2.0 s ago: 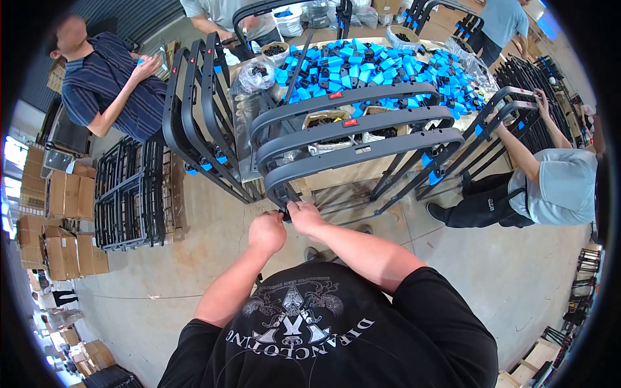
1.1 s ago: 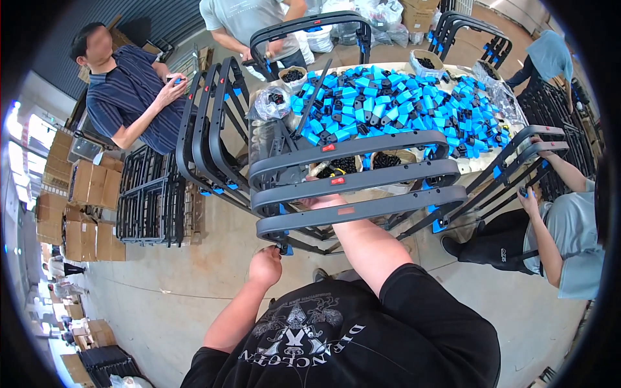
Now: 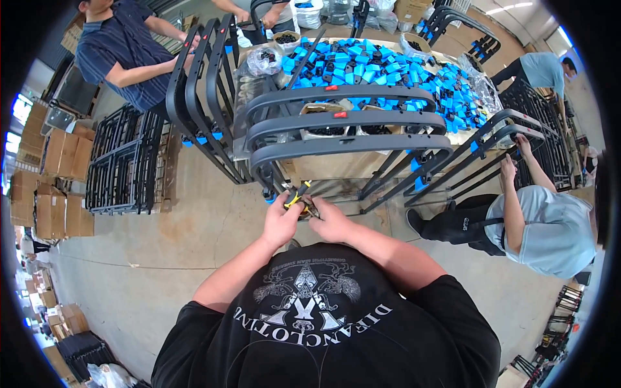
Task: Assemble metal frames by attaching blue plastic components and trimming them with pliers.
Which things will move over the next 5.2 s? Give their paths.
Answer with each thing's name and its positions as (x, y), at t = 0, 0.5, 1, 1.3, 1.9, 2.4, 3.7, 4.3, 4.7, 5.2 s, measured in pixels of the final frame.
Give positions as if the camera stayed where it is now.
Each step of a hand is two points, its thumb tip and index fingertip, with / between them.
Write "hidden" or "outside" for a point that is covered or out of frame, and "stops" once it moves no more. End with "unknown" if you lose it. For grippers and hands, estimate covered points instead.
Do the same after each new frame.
yellow and black T-handle hex key: (299, 195) (234, 206) (253, 197) (252, 198) (251, 194) (252, 194) (253, 194) (248, 195) (245, 197) (252, 193)
metal ratchet wrench: (309, 205) (317, 209) (323, 225) (324, 229) (320, 225) (284, 199) (283, 202) (278, 219) (275, 224) (285, 203)
left hand: (297, 202)/(299, 198) (237, 209)/(236, 204) (251, 193)/(252, 196) (251, 193)/(251, 195) (253, 192)/(252, 190) (259, 190)/(257, 189) (263, 188)/(255, 191) (258, 190)/(251, 193) (257, 190)/(249, 195) (264, 188)/(256, 192)
right hand: (310, 220)/(312, 205) (311, 221)/(312, 215) (315, 231)/(316, 231) (316, 236)/(316, 235) (312, 232)/(315, 232) (283, 204)/(290, 197) (282, 207)/(287, 202) (274, 212)/(277, 215) (267, 215)/(269, 223) (284, 205)/(291, 206)

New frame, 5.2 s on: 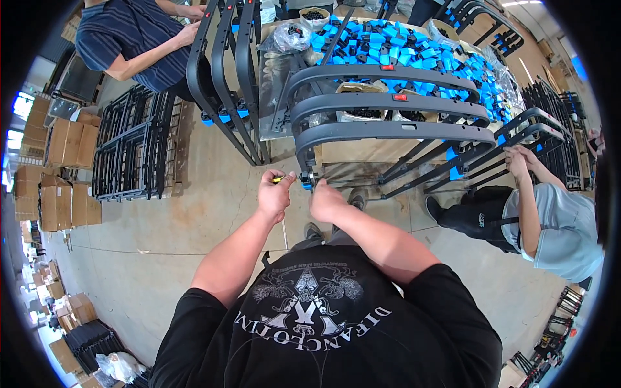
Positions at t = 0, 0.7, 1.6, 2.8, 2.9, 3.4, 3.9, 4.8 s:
yellow and black T-handle hex key: (279, 179) (277, 181) (276, 183) (411, 191) (424, 192) (460, 164) stops
metal ratchet wrench: (315, 189) (313, 197) (309, 199) (390, 182) (402, 175) (436, 188) (450, 189) (449, 190)
left hand: (293, 173)/(284, 178) (288, 174)/(281, 178) (294, 199)/(288, 199) (398, 193)/(392, 190) (413, 182)/(411, 180) (447, 174)/(443, 170) (456, 178)/(453, 176) (454, 187)/(452, 190)
right hand: (314, 191)/(321, 192) (313, 194)/(321, 186) (299, 222)/(313, 204) (407, 191)/(393, 189) (421, 191)/(412, 187) (468, 164)/(463, 162) (467, 157)/(458, 165) (462, 156)/(455, 166)

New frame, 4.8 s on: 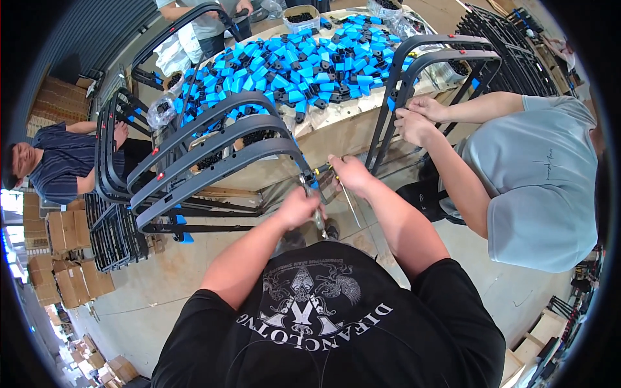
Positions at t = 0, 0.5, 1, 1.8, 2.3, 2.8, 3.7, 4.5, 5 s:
black metal frame with blue clips: (215, 174) (215, 174) (215, 174) (215, 174) (215, 174) (215, 174) (215, 174) (223, 182) (223, 184)
yellow and black T-handle hex key: (330, 168) (334, 165) (330, 165) (331, 166) (333, 167) (329, 168) (239, 194) (199, 154) (199, 154)
metal ratchet wrench: (314, 207) (323, 211) (316, 202) (317, 201) (318, 200) (292, 202) (259, 165) hidden hidden
left hand: (319, 201)/(322, 203) (322, 196)/(324, 202) (317, 201)/(318, 200) (322, 200)/(311, 200) (322, 195)/(312, 195) (298, 197)/(299, 197) (224, 218)/(220, 211) (194, 230)/(189, 229) (198, 241)/(197, 249)
right hand: (329, 159)/(330, 172) (326, 164)/(337, 166) (322, 165)/(336, 168) (323, 165)/(336, 168) (329, 188)/(335, 188) (334, 178)/(344, 165) (232, 180)/(232, 177) (319, 175)/(335, 169) (314, 187)/(327, 179)

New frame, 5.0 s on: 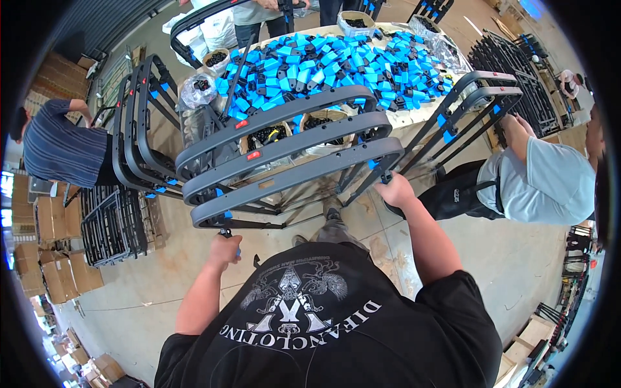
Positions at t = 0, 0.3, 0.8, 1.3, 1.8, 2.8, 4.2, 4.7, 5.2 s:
black metal frame with blue clips: (296, 175) (298, 171) (292, 181) (297, 186) (295, 185) (280, 181) stops
small red plastic insert: hidden hidden hidden hidden hidden hidden (197, 76) (229, 163) (265, 179)
left hand: (241, 237)/(239, 246) (238, 230)/(235, 235) (239, 236)/(233, 237) (249, 235)/(240, 235) (251, 229)/(243, 222) (200, 88)/(205, 85) (200, 83)/(198, 79) (233, 175)/(230, 162) (264, 191)/(261, 180)
right hand: (378, 186)/(386, 180) (390, 177)/(384, 180) (382, 187)/(390, 192) (377, 195)/(381, 188) (383, 190)/(392, 172) (232, 97)/(241, 93) (234, 108)/(243, 107) (231, 103)/(242, 100) (226, 108)/(236, 102)

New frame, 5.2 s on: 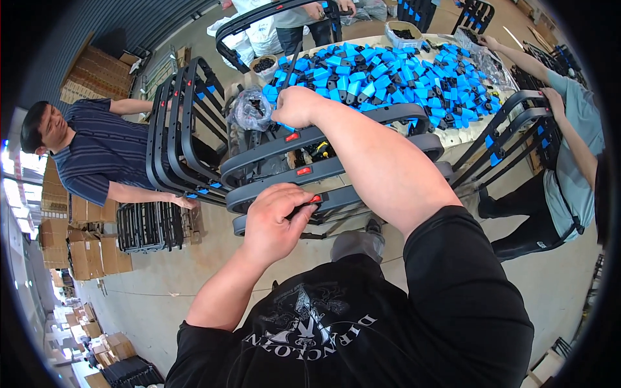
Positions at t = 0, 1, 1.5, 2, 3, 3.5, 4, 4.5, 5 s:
left hand: (312, 209)/(310, 198) (312, 203)/(300, 204) (252, 227)/(244, 215) (281, 340)/(283, 340) (225, 323)/(230, 325) (180, 334)/(186, 335) (169, 330)/(174, 333) (125, 290)/(128, 291) (129, 274)/(132, 275)
right hand: (276, 119)/(285, 112) (274, 124)/(283, 121) (275, 123)/(284, 117) (292, 106)/(299, 102) (263, 259)/(269, 255) (152, 228)/(155, 226) (173, 248)/(174, 246) (145, 239)/(147, 239) (148, 256)/(150, 254)

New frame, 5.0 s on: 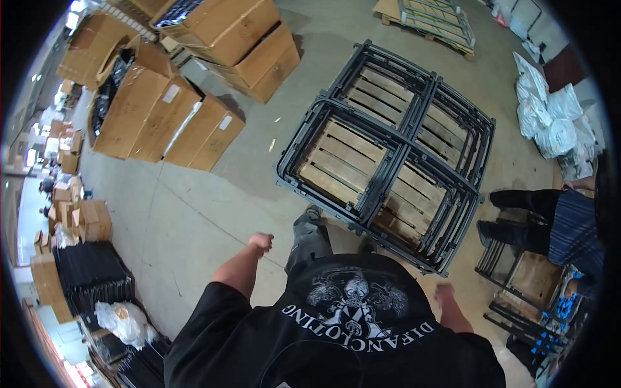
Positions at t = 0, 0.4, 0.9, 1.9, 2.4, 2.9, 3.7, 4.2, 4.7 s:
bare black metal frame: (374, 189) (377, 183) (368, 188) (471, 306) (461, 372) (478, 370) (517, 347) (525, 344) (529, 346)
left hand: (277, 239)/(278, 241) (288, 165)/(278, 161) (282, 153)/(277, 157) outside outside outside (520, 387)/(522, 386) (528, 380)/(529, 378) (527, 380)/(529, 376)
right hand: (438, 297)/(439, 295) (398, 359)/(401, 361) (352, 312)/(354, 317) (385, 350)/(391, 349) (425, 374)/(430, 375) outside outside outside outside

